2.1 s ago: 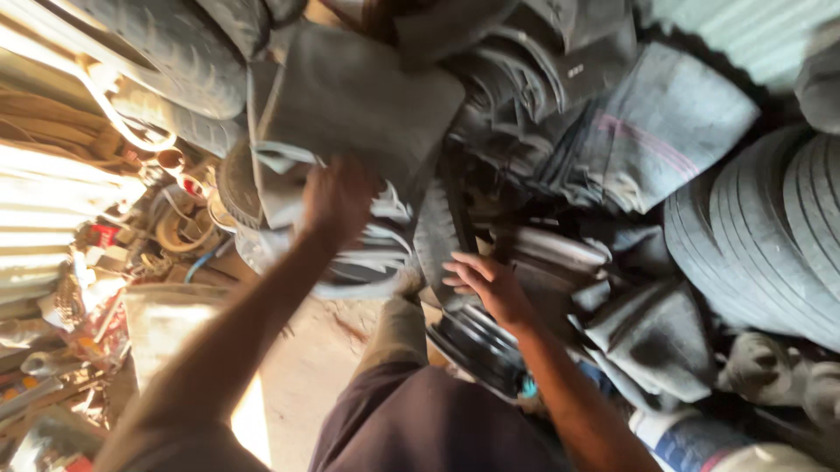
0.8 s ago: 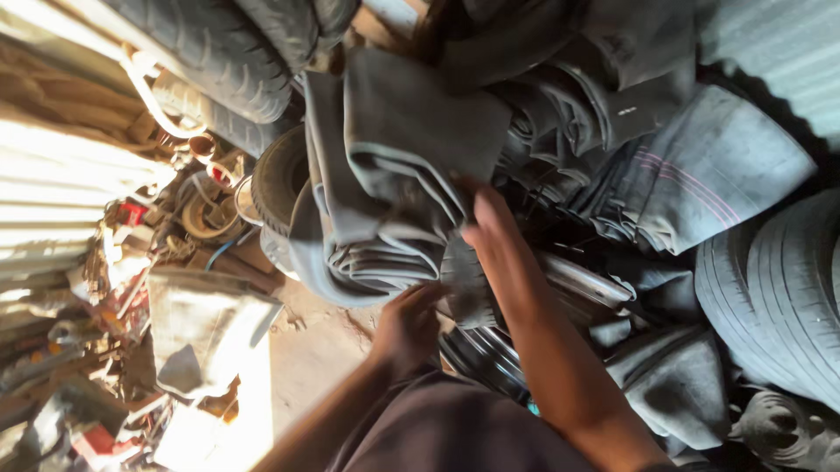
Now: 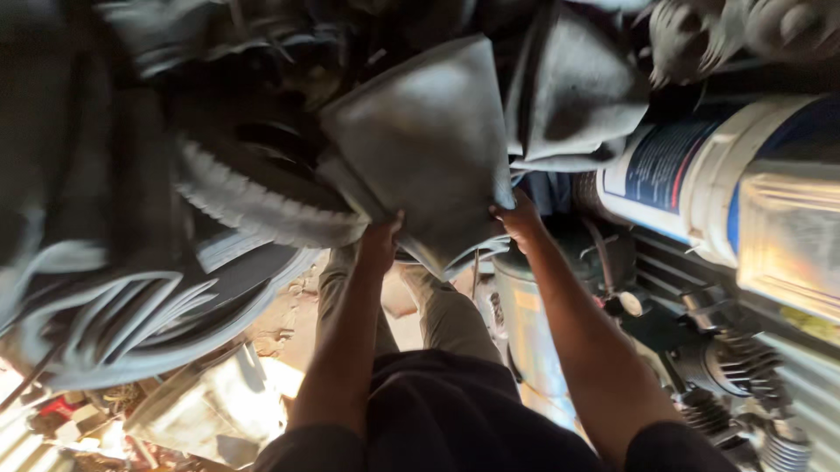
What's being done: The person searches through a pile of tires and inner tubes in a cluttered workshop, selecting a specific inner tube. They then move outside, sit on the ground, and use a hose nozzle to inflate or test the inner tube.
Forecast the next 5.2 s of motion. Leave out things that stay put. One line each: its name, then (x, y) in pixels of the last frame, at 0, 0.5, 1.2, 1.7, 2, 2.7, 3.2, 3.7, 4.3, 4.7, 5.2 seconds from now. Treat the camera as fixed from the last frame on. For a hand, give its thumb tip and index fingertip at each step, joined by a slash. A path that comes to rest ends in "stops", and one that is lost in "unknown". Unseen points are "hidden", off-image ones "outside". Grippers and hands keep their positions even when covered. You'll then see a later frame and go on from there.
folded dark grey inner tube: (427, 151) (426, 160) (435, 162) (435, 166) (428, 161) (534, 167) (609, 212) (602, 225) (607, 226) (597, 222) (474, 160)
left hand: (397, 228)/(397, 213) (364, 207)/(387, 201) (370, 176)/(351, 181) (352, 181)/(327, 169) (349, 187)/(327, 171) (450, 296)/(456, 269) (442, 288)/(446, 273) (325, 197)/(317, 180) (339, 192)/(333, 179) (341, 194)/(340, 193) (352, 153)/(352, 160)
right hand: (486, 207)/(499, 187) (425, 246)/(426, 206) (559, 221)/(559, 200) (562, 220)/(552, 213) (570, 230)/(550, 222) (507, 310)/(503, 294) (693, 347)/(714, 338) (747, 387)/(772, 384) (730, 437)/(759, 428) (688, 386)/(691, 385) (442, 257)/(460, 223)

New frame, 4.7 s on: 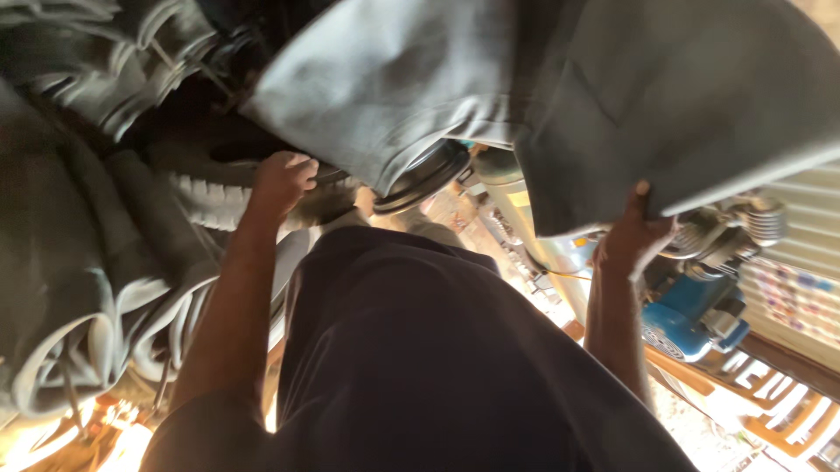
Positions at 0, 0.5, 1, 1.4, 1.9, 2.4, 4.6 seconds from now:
folded dark grey inner tube: (525, 85) (410, 79) (404, 82) (406, 80) (396, 55) (338, 47) outside
left hand: (313, 159)/(313, 160) (305, 120)/(310, 130) (313, 123)/(288, 137) (310, 118)/(306, 124) (381, 76)/(351, 98) (373, 90)/(332, 102) (317, 170)/(296, 170)
right hand: (639, 182)/(644, 181) (415, 172)/(418, 139) (512, 105)/(524, 100) (495, 75)/(503, 72) (445, 139)/(464, 143) (378, 165)/(376, 138) (389, 39)/(386, 33)

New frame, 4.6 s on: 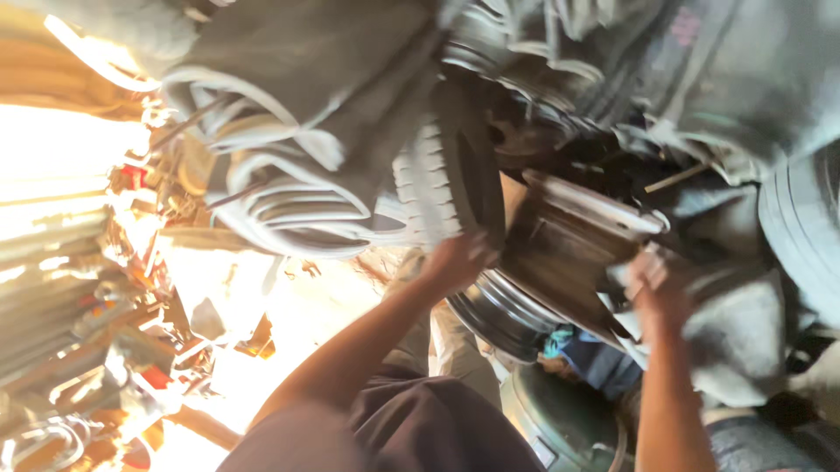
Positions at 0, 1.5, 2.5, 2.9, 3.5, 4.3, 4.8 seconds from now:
large grey ribbed inner tube: (302, 79) (355, 156) (625, 321) (622, 332) (613, 339) (524, 274) (535, 276)
left hand: (496, 252)/(486, 227) (288, 299)/(278, 243) (527, 381)/(549, 334) (598, 316)/(566, 300) (548, 311)/(535, 288) (436, 209)/(412, 182) (516, 263)/(478, 243)
right hand: (644, 273)/(645, 265) (471, 264)/(469, 220) (596, 375)/(638, 396) (626, 390)/(649, 405) (524, 360)/(560, 343) (568, 364)/(579, 360) (539, 339)/(543, 346)

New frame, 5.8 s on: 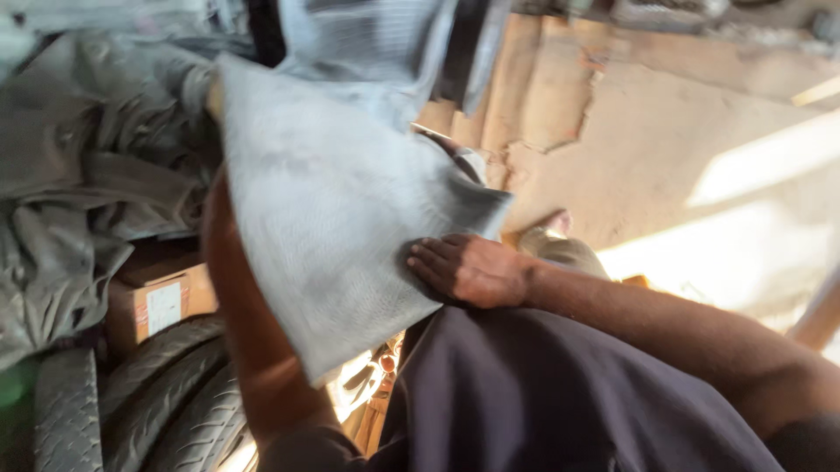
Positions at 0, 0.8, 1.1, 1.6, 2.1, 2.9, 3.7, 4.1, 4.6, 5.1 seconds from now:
large grey ribbed inner tube: (348, 184) (357, 228) (350, 220) (488, 209) (725, 295) (614, 252) (647, 275) outside outside outside
left hand: (249, 174)/(274, 170) (329, 316)/(326, 301) (334, 318)/(336, 299) (350, 298)/(346, 290) (570, 307)/(577, 258) (539, 193)/(535, 189) (521, 160)/(517, 157) (823, 125)/(808, 103) outside outside
right hand: (446, 278)/(415, 253) (372, 359)/(381, 288) (331, 323)/(328, 258) (757, 225)/(750, 224) outside (581, 401)/(585, 392) (665, 405)/(674, 394) outside outside outside

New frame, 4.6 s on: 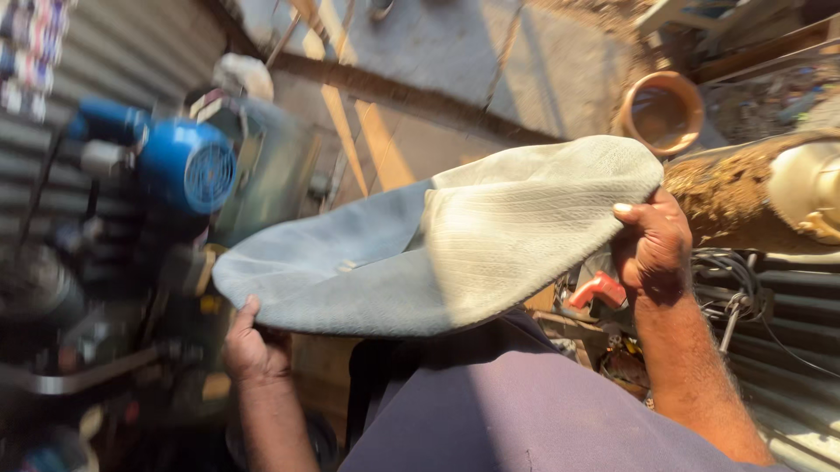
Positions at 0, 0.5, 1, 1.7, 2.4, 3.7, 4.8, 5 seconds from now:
large grey ribbed inner tube: (440, 236) (482, 150) (514, 34) outside outside stops
left hand: (249, 300)/(255, 280) outside outside outside outside outside outside outside
right hand: (626, 210)/(615, 169) (718, 55)/(718, 33) outside outside outside outside outside outside

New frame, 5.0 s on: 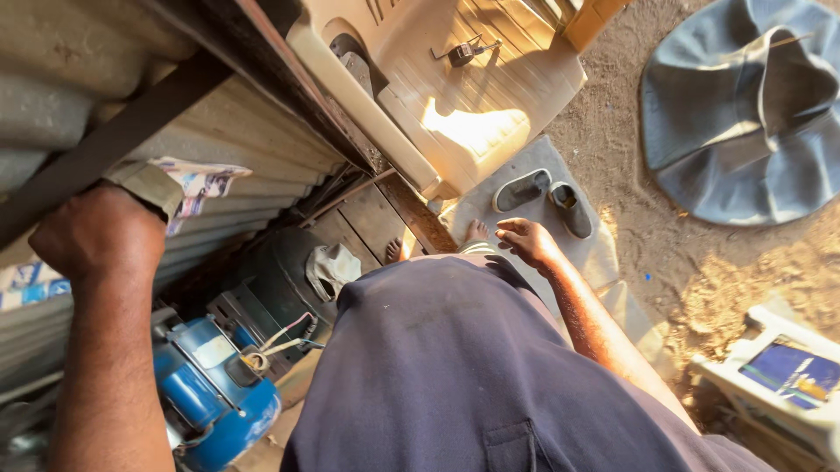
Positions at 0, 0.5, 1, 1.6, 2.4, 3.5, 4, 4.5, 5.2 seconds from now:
small metal valve tool: hidden (227, 219) (542, 133) hidden hidden outside outside (762, 7) outside
left hand: (123, 211)/(108, 214) (250, 211)/(246, 216) (546, 131)/(547, 120) (469, 40)/(466, 41) (448, 69)/(435, 66) outside outside outside outside
right hand: (500, 233)/(499, 225) (517, 236)/(517, 229) (616, 245)/(611, 238) (668, 241)/(660, 238) (735, 212)/(728, 215) outside outside outside/(755, 9) outside

